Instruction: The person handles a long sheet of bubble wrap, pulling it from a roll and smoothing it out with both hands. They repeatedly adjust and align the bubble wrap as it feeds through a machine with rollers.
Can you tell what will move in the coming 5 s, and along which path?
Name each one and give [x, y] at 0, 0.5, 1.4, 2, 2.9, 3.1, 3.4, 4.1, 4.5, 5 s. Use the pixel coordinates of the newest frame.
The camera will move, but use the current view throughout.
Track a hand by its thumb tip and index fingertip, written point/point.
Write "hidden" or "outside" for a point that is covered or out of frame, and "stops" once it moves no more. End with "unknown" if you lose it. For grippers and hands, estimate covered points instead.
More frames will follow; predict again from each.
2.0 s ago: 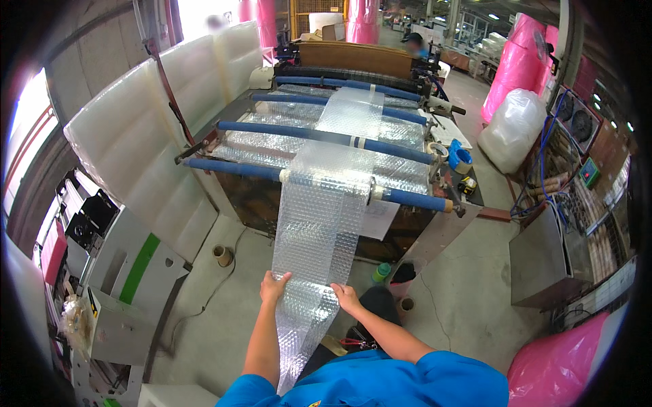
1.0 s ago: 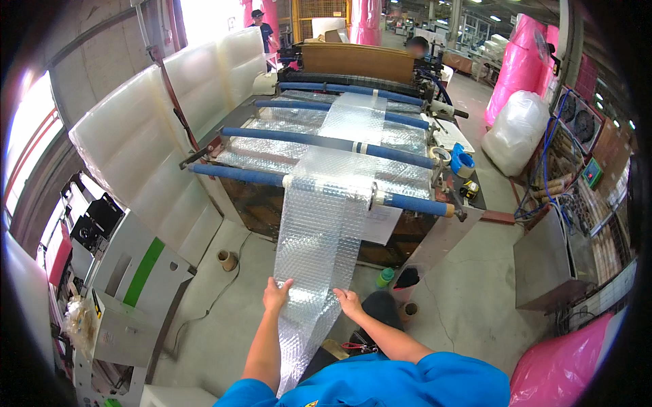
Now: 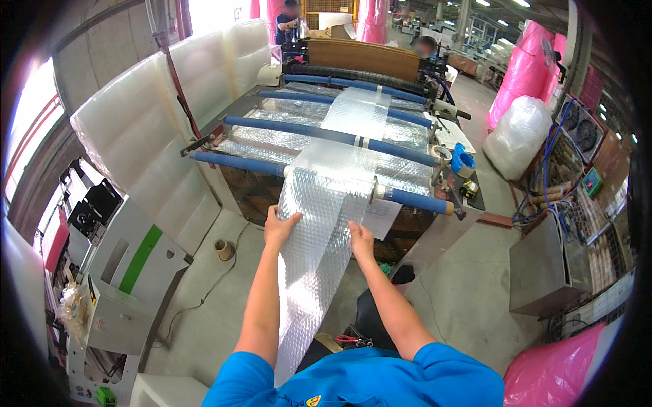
long clear bubble wrap sheet: [318, 239] [301, 256] [308, 252] [314, 250] [317, 228] [319, 235] [313, 250] stops
left hand: [297, 218]/[279, 213] [262, 286]/[249, 280] [281, 283]/[267, 283] [288, 283]/[275, 283] [298, 215]/[279, 213] [304, 232]/[282, 224] [296, 256]/[274, 248] [269, 251]/[269, 258] [274, 252]/[273, 257] [279, 251]/[278, 255]
right hand: [349, 225]/[349, 235] [324, 300]/[323, 313] [329, 288]/[328, 295] [332, 288]/[333, 292] [350, 220]/[346, 227] [347, 229]/[345, 234] [327, 279]/[327, 285] [332, 281]/[330, 291] [332, 278]/[330, 286] [333, 276]/[333, 285]

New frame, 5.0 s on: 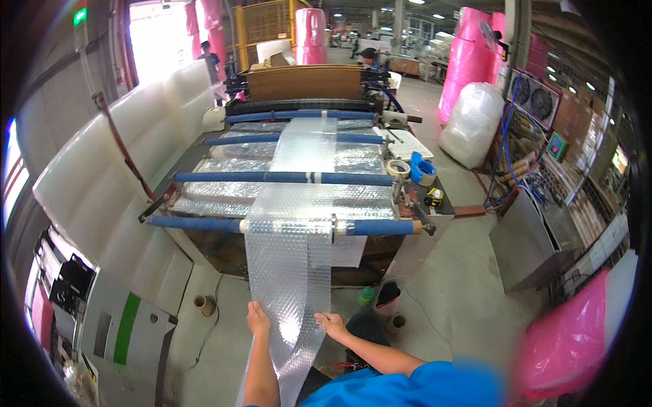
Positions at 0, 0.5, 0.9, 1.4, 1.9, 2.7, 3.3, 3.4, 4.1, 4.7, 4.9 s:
long clear bubble wrap sheet: [289, 295] [275, 264] [276, 270] [282, 308] [291, 294] [291, 295] [293, 290] [295, 285] [288, 291] [288, 288] [293, 286]
left hand: [256, 303]/[257, 306] [240, 270]/[238, 269] [256, 272]/[239, 268] [246, 326]/[236, 329] [263, 312]/[253, 317] [262, 314]/[255, 319] [272, 305]/[257, 307] [273, 291]/[257, 294] [271, 309]/[256, 305] stops
right hand: [316, 316]/[319, 323] [305, 286]/[308, 295] [303, 279]/[306, 283] [313, 344]/[314, 351] [318, 322]/[319, 330] [318, 325]/[321, 331] [318, 312]/[321, 320] [319, 300]/[323, 307] [311, 312]/[314, 320] [314, 311]/[318, 320] [315, 309]/[318, 316]

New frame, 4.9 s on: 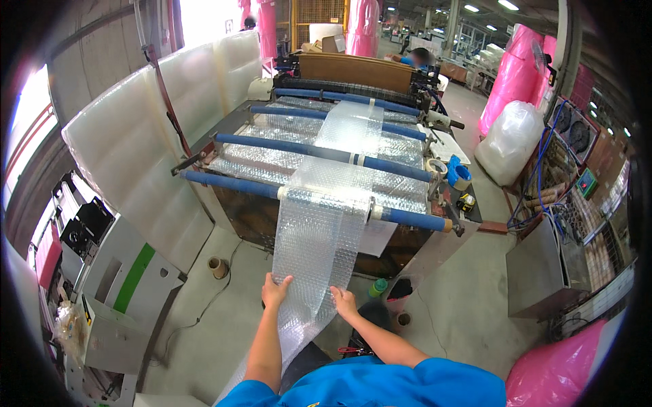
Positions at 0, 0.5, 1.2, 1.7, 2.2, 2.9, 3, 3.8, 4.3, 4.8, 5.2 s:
long clear bubble wrap sheet: [314, 261] [311, 263] [310, 268] [314, 253] [303, 270] [315, 263] [313, 263] [313, 263] [313, 262] [308, 265] [302, 273]
left hand: [291, 278]/[274, 276] [291, 278]/[274, 277] [289, 280]/[273, 277] [293, 227]/[276, 223] [277, 285]/[257, 276] [285, 274]/[274, 275] [285, 275]/[274, 275] [286, 275]/[274, 277] [286, 263]/[275, 264] [286, 268]/[266, 261] [272, 287]/[256, 282]
right hand: [331, 288]/[332, 296] [330, 289]/[330, 293] [327, 293]/[328, 299] [342, 235]/[342, 247] [325, 296]/[323, 307] [334, 285]/[333, 294] [333, 286]/[333, 295] [333, 286]/[331, 292] [336, 275]/[336, 286] [327, 285]/[330, 292] [322, 303]/[321, 311]

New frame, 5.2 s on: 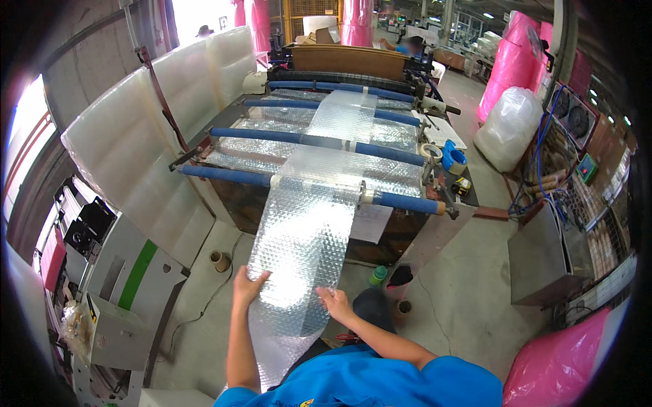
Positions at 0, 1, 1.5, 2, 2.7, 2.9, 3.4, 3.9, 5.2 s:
long clear bubble wrap sheet: [298, 259] [309, 250] [309, 251] [310, 251] [304, 241] [305, 257] [301, 258] [309, 250] [308, 245]
right hand: [318, 290]/[318, 298] [328, 277]/[330, 282] [327, 277]/[329, 280] [330, 273]/[334, 281] [340, 218]/[340, 232] [326, 269]/[327, 275] [324, 290]/[323, 300] [328, 277]/[330, 278] [337, 242]/[337, 247]

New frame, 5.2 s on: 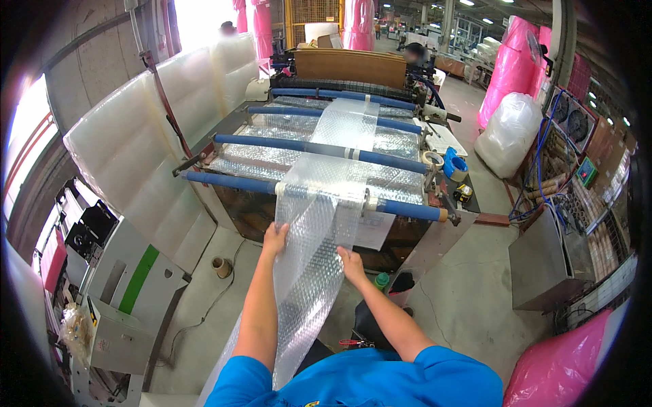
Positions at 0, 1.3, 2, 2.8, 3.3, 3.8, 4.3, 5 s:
long clear bubble wrap sheet: [311, 252] [310, 255] [310, 255] [311, 250] [312, 254] [297, 269] [307, 261] [308, 260]
left hand: [288, 226]/[280, 224] [279, 266]/[271, 268] [280, 266]/[272, 269] [284, 243]/[276, 244] [288, 242]/[270, 237] [256, 282]/[249, 285] [275, 277]/[268, 281] [275, 278]/[269, 282]
right hand: [340, 249]/[339, 254] [331, 274]/[332, 281] [331, 275]/[331, 282] [337, 249]/[339, 261] [339, 241]/[341, 249] [325, 284]/[324, 297] [332, 277]/[334, 284] [332, 276]/[334, 285]

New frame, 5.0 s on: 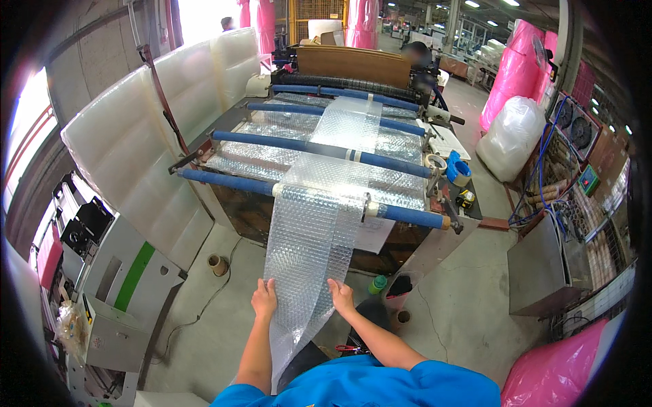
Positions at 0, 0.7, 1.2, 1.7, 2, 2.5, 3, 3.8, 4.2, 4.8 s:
long clear bubble wrap sheet: [306, 263] [310, 256] [309, 261] [299, 266] [311, 260] [311, 259] [310, 260] [313, 251] [311, 256] [301, 267]
left hand: [272, 281]/[266, 284] [277, 261]/[269, 264] [288, 270]/[268, 263] [267, 277]/[257, 274] [284, 271]/[272, 271] [283, 271]/[273, 272] [283, 272]/[273, 271] [287, 237]/[275, 238] [292, 244]/[278, 241] [255, 271]/[253, 279]
right hand: [330, 280]/[332, 289] [337, 260]/[338, 269] [326, 278]/[329, 287] [325, 289]/[325, 300] [333, 282]/[333, 291] [333, 282]/[333, 289] [332, 283]/[333, 286] [342, 248]/[340, 260] [336, 253]/[338, 260] [323, 294]/[322, 307]

